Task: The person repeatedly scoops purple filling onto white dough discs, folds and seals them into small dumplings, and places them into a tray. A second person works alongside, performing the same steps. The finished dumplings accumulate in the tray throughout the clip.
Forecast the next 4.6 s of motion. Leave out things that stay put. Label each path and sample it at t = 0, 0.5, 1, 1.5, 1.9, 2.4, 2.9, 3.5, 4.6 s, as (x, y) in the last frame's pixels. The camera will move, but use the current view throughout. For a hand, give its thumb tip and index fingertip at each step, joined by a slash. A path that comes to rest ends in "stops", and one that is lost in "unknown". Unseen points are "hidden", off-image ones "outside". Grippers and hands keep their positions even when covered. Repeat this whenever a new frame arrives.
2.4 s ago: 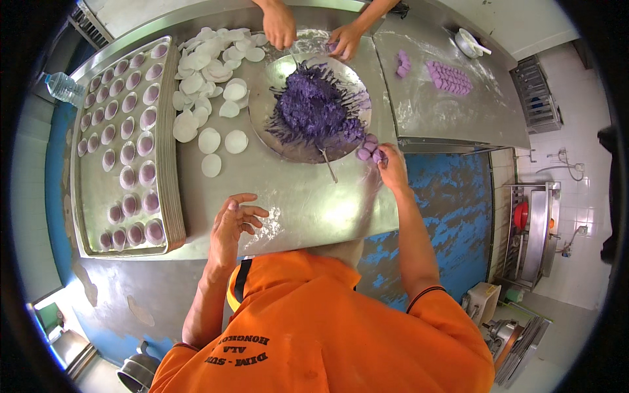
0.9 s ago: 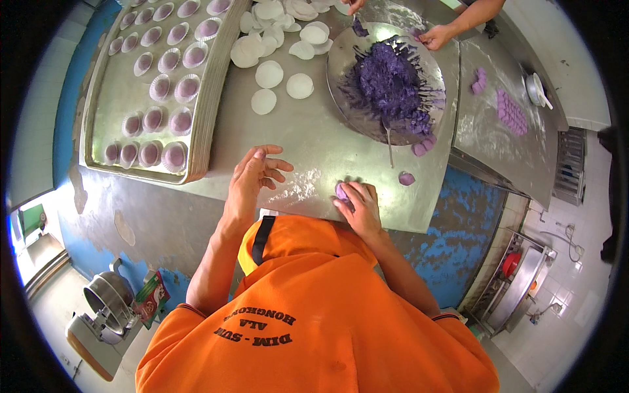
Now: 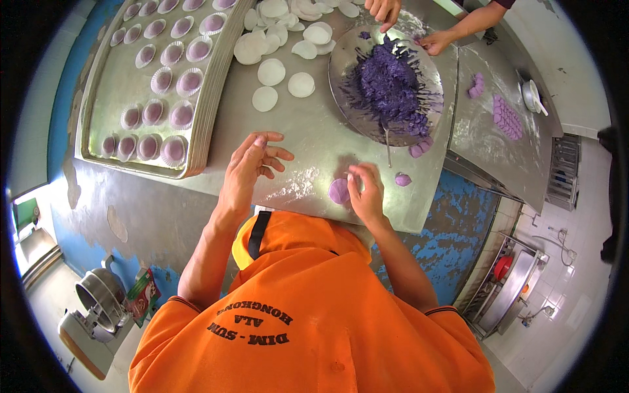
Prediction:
purple dough piece: (339, 191) (328, 197) (330, 178) (332, 156) (362, 161) (360, 160) (344, 147) (353, 130) (358, 183)
metal fork: (387, 144) (387, 144) (387, 144) (392, 124) (392, 118) (387, 117) (378, 139) (373, 144) (403, 145)
left hand: (258, 136)/(282, 139) (266, 142)/(287, 145) (331, 182)/(333, 165) (336, 158)/(341, 153) (367, 160)/(353, 137) (367, 157)/(349, 134) (348, 146)/(351, 138) (364, 133)/(363, 119) (358, 188)/(366, 164)
right hand: (347, 179)/(351, 166) (330, 198)/(336, 192) (348, 182)/(353, 180) (400, 136)/(400, 127) (398, 131)/(399, 120) (394, 125)/(392, 120) (385, 147)/(381, 141) (380, 157)/(380, 147) (385, 196)/(396, 190)

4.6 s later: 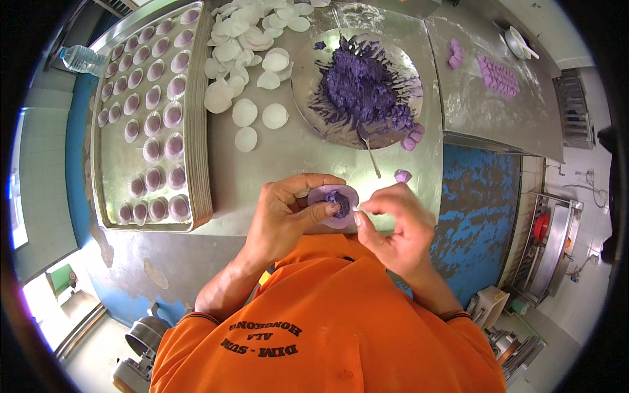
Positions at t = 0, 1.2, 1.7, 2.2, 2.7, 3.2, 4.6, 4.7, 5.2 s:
purple dough piece: (333, 205) (347, 231) (347, 216) (346, 219) (349, 203) (353, 207) (348, 221) (349, 224) (349, 228)
left hand: (335, 210)/(339, 184) (331, 228)/(351, 205) (346, 222)/(358, 194) (335, 215)/(357, 197) (347, 208)/(359, 186) (340, 206)/(363, 190) (338, 216)/(357, 209) (339, 215)/(357, 208) (334, 214)/(360, 217)
right hand: (359, 212)/(368, 205) (362, 236)/(365, 224) (364, 223)/(372, 215) (360, 226)/(362, 218) (363, 216)/(368, 206) (360, 214)/(364, 207) (350, 232)/(362, 222) (351, 234)/(364, 224) (352, 243)/(363, 234)

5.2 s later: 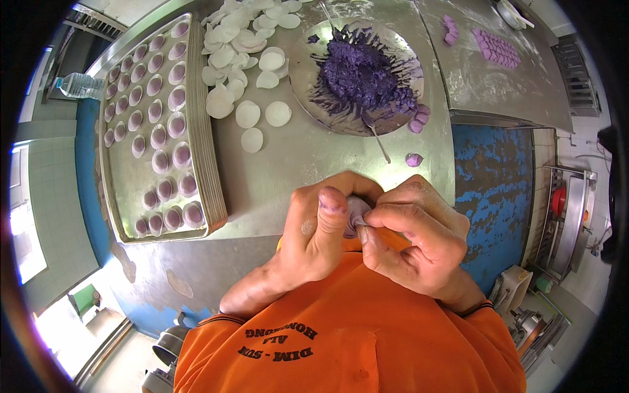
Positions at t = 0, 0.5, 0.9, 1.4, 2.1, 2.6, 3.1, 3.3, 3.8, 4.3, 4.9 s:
purple dough piece: (357, 214) (355, 219) (354, 211) (361, 222) (372, 222) (363, 230) (358, 228) (358, 213) (325, 162) (255, 140) (142, 166)
white paper liner: (252, 140) (252, 140) (252, 140) (252, 140) (252, 140) (252, 140) (252, 140) (252, 140) (252, 140) (254, 144) (143, 169)
left hand: (336, 199)/(369, 202) (338, 187)/(367, 206) (329, 183)/(369, 199) (332, 186)/(370, 234) (349, 189)/(367, 213) (348, 180)/(373, 230) (336, 183)/(374, 215) (315, 164)/(378, 173) (260, 212)/(289, 179) (246, 240)/(261, 223) (242, 243)/(255, 227)
right hand: (363, 229)/(372, 219) (363, 236)/(372, 223) (359, 233)/(371, 218) (356, 248)/(360, 238) (364, 236)/(379, 215) (353, 253)/(369, 226) (347, 256)/(362, 215) (346, 235)/(360, 188) (332, 163)/(319, 147) (261, 145)/(253, 132) (151, 171)/(144, 160)

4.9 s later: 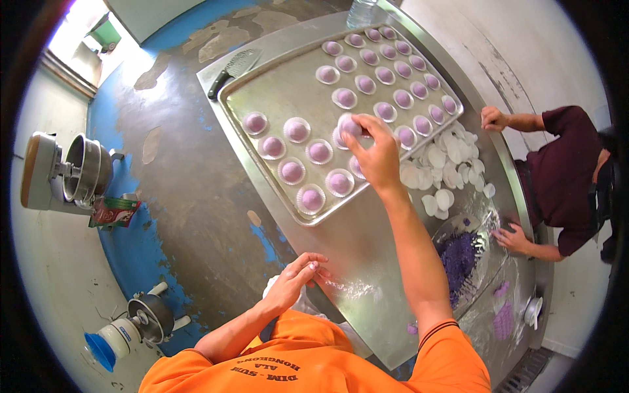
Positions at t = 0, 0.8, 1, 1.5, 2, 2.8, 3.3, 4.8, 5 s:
purple dough piece: (350, 126) (323, 113) stops
purple dough piece: (413, 328) (413, 328) (413, 328) (407, 329) (378, 293) (376, 296) (375, 297) (433, 287) (431, 283)
metal fork: (423, 303) (423, 303) (423, 303) (423, 303) (423, 303) (431, 300) (452, 291) (455, 304) (449, 310)
white paper liner: (349, 128) (323, 114) stops
left hand: (313, 263)/(325, 262) (303, 253)/(314, 253) (322, 245)/(333, 249) (388, 270)/(387, 274) (391, 278)/(388, 275) (388, 309)/(406, 281) (362, 292)/(374, 290) (429, 288)/(432, 282) (425, 285)/(429, 276)
right hand: (347, 138)/(353, 123) (347, 201)/(353, 188) (360, 293)/(363, 287) (402, 325)/(407, 325) (368, 293)/(377, 289) (417, 308)/(425, 303) (442, 300)/(445, 295) (425, 311)/(433, 305) (423, 313)/(426, 309)

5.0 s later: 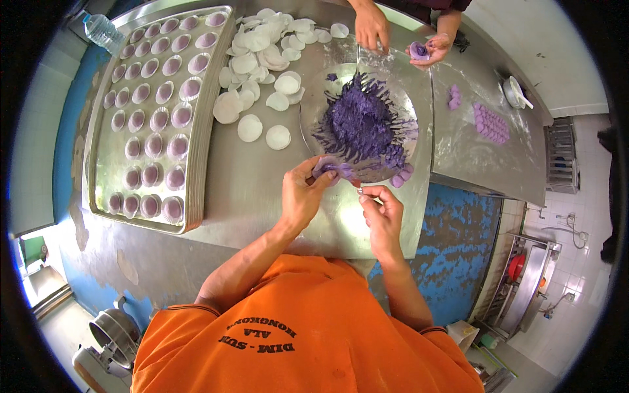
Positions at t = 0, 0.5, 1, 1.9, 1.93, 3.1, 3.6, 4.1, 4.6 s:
purple dough piece: (328, 169) (326, 203) (342, 238) (354, 253) (353, 252) (349, 249) (353, 244) stops
metal fork: (357, 186) (376, 189) stops
left hand: (331, 173)/(331, 161) (323, 205)/(323, 186) (322, 237)/(326, 213) (328, 247)/(340, 224) (328, 245)/(337, 224) (327, 235)/(342, 221) (335, 235)/(354, 217) (330, 231)/(345, 217) (336, 236)/(352, 214)
right hand: (362, 199)/(362, 192) (354, 209)/(354, 200) (339, 247)/(347, 241) (346, 254)/(354, 245) (345, 255)/(353, 247) (347, 247)/(354, 240) (351, 241)/(357, 233) stops

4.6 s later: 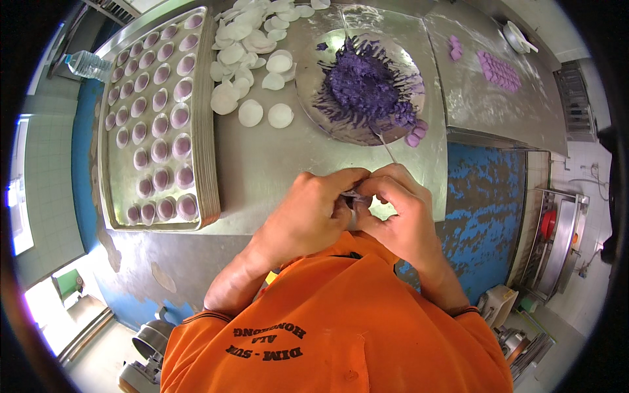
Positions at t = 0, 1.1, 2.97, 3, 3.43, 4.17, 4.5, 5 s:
purple dough piece: (355, 200) (354, 202) (355, 213) (356, 215) (358, 224) (355, 221) (350, 228) (352, 209)
left hand: (349, 202)/(363, 176) (339, 174)/(358, 198) (340, 176)/(365, 216) (341, 177)/(366, 220) (349, 181)/(368, 229) (343, 184)/(363, 225) (338, 199)/(361, 233) (327, 173)/(367, 161)
right hand: (362, 205)/(366, 196) (359, 210)/(367, 200) (349, 232)/(364, 217) (348, 235)/(364, 221) (346, 250)/(356, 227) (340, 240)/(358, 220) (342, 244)/(361, 231) (337, 225)/(357, 180)

